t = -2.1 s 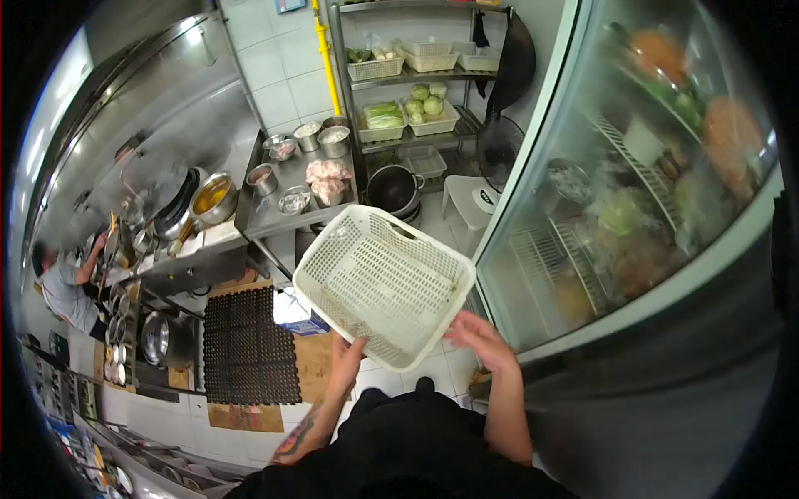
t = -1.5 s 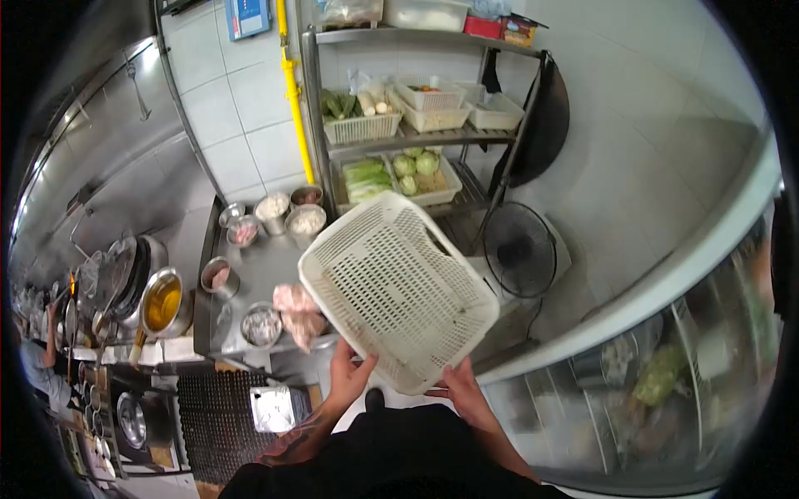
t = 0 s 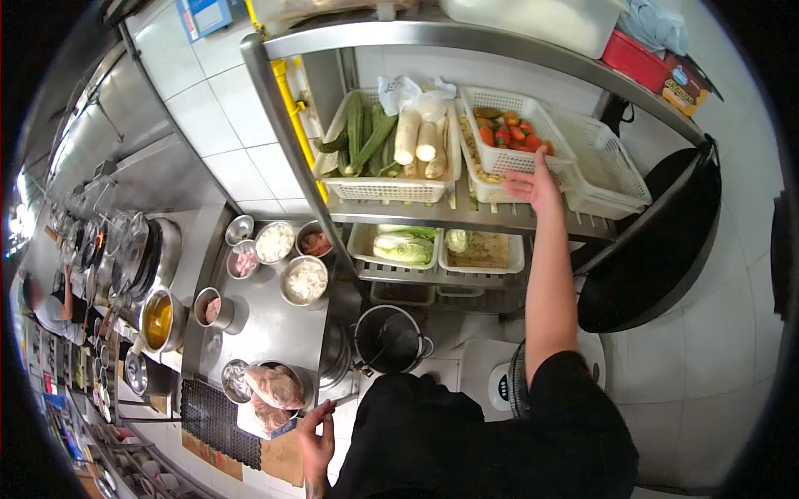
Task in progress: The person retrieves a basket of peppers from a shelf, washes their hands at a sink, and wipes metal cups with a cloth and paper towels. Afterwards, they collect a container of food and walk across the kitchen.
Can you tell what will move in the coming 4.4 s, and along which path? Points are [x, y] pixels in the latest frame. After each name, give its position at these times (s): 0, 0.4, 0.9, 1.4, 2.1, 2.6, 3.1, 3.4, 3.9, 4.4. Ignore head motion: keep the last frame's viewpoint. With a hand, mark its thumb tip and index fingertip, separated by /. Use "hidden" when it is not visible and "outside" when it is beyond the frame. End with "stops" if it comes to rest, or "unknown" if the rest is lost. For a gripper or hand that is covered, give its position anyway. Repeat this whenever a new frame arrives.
white basket of peppers: [513, 131] [522, 123] [349, 342] outside outside [143, 481] [127, 456] [119, 455] [125, 459] [124, 468]
left hand: [328, 411]/[329, 401] [299, 455]/[297, 447] outside outside outside outside outside [118, 496]/[120, 498] outside outside
right hand: [541, 141]/[529, 153] [536, 141]/[525, 139] [425, 395]/[428, 368] [214, 490]/[210, 481] outside [150, 485]/[153, 479] [128, 453]/[133, 451] [120, 452]/[124, 450] [125, 456]/[131, 454] [128, 469]/[132, 465]

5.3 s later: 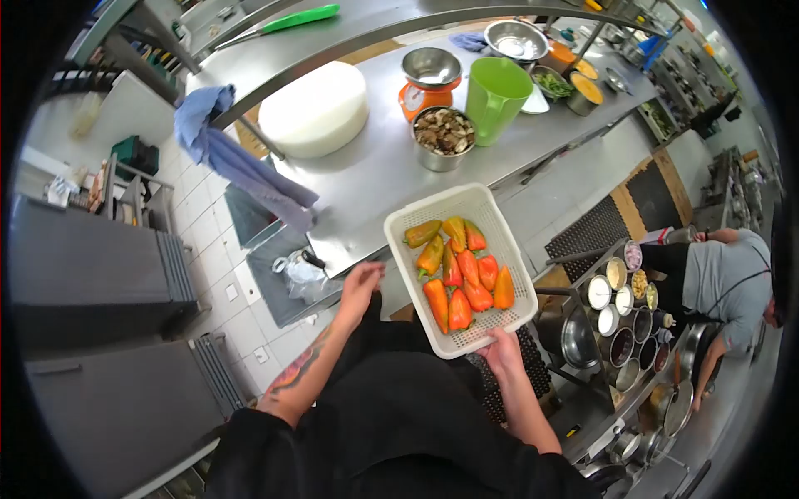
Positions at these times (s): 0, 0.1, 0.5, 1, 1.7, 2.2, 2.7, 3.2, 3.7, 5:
white basket of peppers: [459, 269] [446, 266] [383, 208] [372, 182] [372, 182] [372, 182] [372, 182] [372, 182] [372, 182] hidden
left hand: [377, 270]/[381, 264] [362, 296]/[366, 291] [291, 374]/[291, 370] [230, 402]/[229, 399] [225, 406]/[230, 408] [174, 314]/[177, 317] [142, 219]/[144, 220] [166, 237]/[168, 245] [139, 180]/[140, 182] [235, 15]/[240, 15]
right hand: [489, 327]/[487, 312] [480, 319]/[477, 305] [411, 246]/[409, 241] [351, 324]/[352, 329] [211, 266]/[215, 261] [242, 238]/[246, 238] [233, 193]/[236, 194] [210, 109]/[214, 110] [201, 151]/[207, 153] [261, 31]/[268, 33]

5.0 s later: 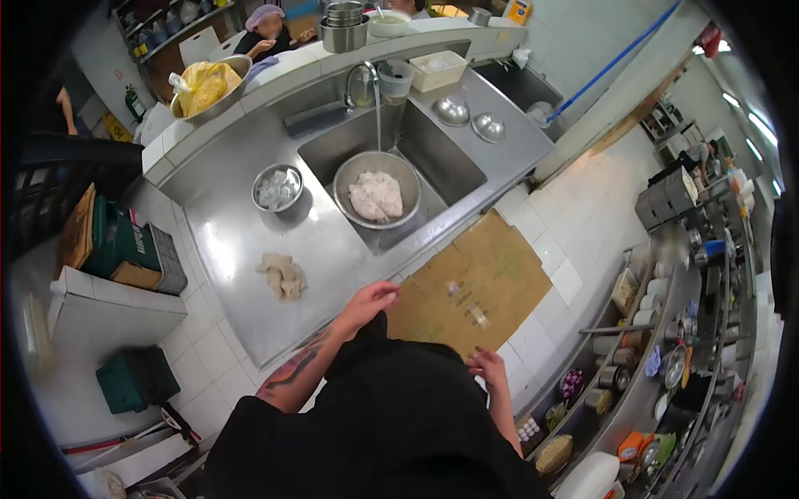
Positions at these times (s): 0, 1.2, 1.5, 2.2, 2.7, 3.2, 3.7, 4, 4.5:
steel cup stack: [343, 12] [343, 12] [343, 12] [343, 12] [343, 12] [343, 12] [347, 13] [339, 16] outside
left hand: [393, 294]/[398, 285] [361, 111]/[364, 113] [379, 114]/[375, 118] [361, 112]/[363, 113] [371, 113]/[373, 117] [386, 180]/[385, 181] [368, 118]/[363, 114] [388, 164]/[381, 156] [370, 143]/[370, 142]
right hand: [473, 354]/[475, 347] [375, 113]/[367, 107] [377, 108]/[370, 114] [373, 114]/[364, 114] [384, 100]/[386, 102] [411, 148]/[409, 148] [364, 6]/[364, 12] [348, 3]/[350, 6] outside

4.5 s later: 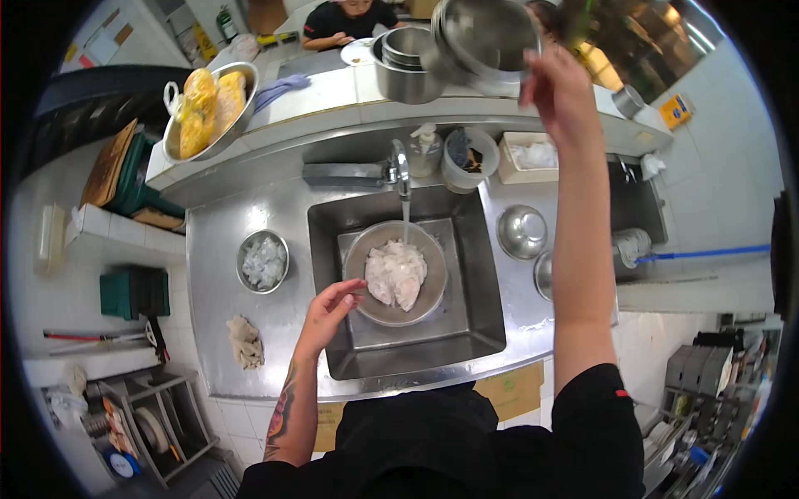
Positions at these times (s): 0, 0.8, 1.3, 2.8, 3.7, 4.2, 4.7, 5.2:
steel cup stack: [481, 44] [510, 493] outside outside outside outside outside outside
left hand: [355, 295]/[361, 284] [503, 484]/[519, 473] outside outside outside outside outside outside
right hand: [530, 56]/[534, 61] outside outside outside outside outside outside outside

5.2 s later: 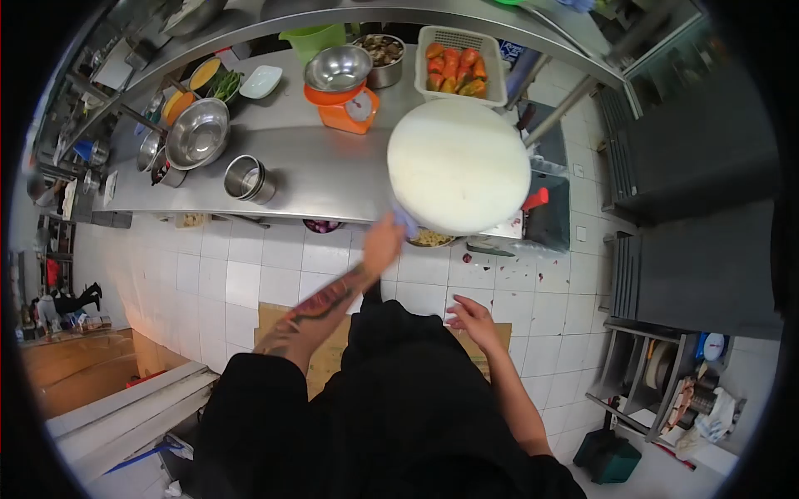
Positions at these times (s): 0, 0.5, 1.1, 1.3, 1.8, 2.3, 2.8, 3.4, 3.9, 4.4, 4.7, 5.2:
blue cloth: [402, 223] [408, 195] [515, 268] [453, 159] [530, 231] [439, 134] [413, 108] [420, 108] [393, 204] [348, 169] stops
steel cup stack: [248, 178] [248, 178] [248, 178] [248, 178] [248, 178] [248, 178] [248, 178] [248, 178] [248, 178] [247, 180] [291, 190] [442, 157]
left hand: [403, 240]/[409, 230] [423, 181]/[422, 179] [512, 241]/[519, 229] [458, 150]/[464, 134] [520, 236]/[526, 228] [458, 146]/[457, 142] [448, 108]/[441, 100] [453, 107]/[451, 97] [408, 178]/[405, 174] [233, 185]/[220, 184] [275, 200]/[268, 199] [419, 177]/[414, 147]
right hand: [457, 305]/[454, 296] [547, 410]/[543, 410] [525, 392]/[520, 391] [527, 390]/[523, 390] [510, 390]/[507, 387] [509, 391]/[508, 387] [575, 357]/[570, 359] [580, 349]/[575, 351] [580, 301]/[574, 307] [430, 228]/[427, 226] [338, 197]/[340, 186] [469, 148]/[472, 136]

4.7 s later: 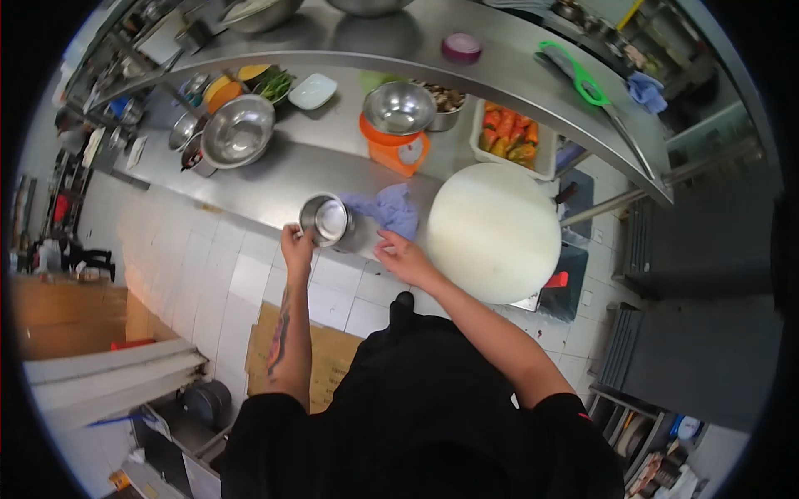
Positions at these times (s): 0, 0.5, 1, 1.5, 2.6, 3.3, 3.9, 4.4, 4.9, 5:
steel cup stack: [327, 221] [486, 233] [509, 250] [517, 255] [510, 253] [505, 248] [510, 254] [513, 257] [512, 258] [527, 267]
steel cup: hidden hidden hidden [620, 255] [621, 268] [532, 191] stops
steel cup: hidden hidden hidden hidden hidden hidden hidden hidden [605, 266] [620, 281]
left hand: [310, 228]/[302, 225] [461, 253]/[464, 222] [488, 266]/[492, 226] [503, 271]/[509, 239] [499, 276]/[501, 256] [496, 272]/[488, 229] [501, 275]/[494, 234] [501, 280]/[499, 229] [505, 283]/[506, 265] [521, 287]/[518, 275]
right hand: [377, 249]/[380, 235] [515, 234]/[520, 222] [536, 249]/[530, 237] [633, 259]/[637, 241] [631, 275]/[635, 258] [528, 253]/[526, 243] [536, 258]/[536, 245] [539, 264]/[534, 247] [621, 279]/[624, 263] [635, 289]/[642, 273]

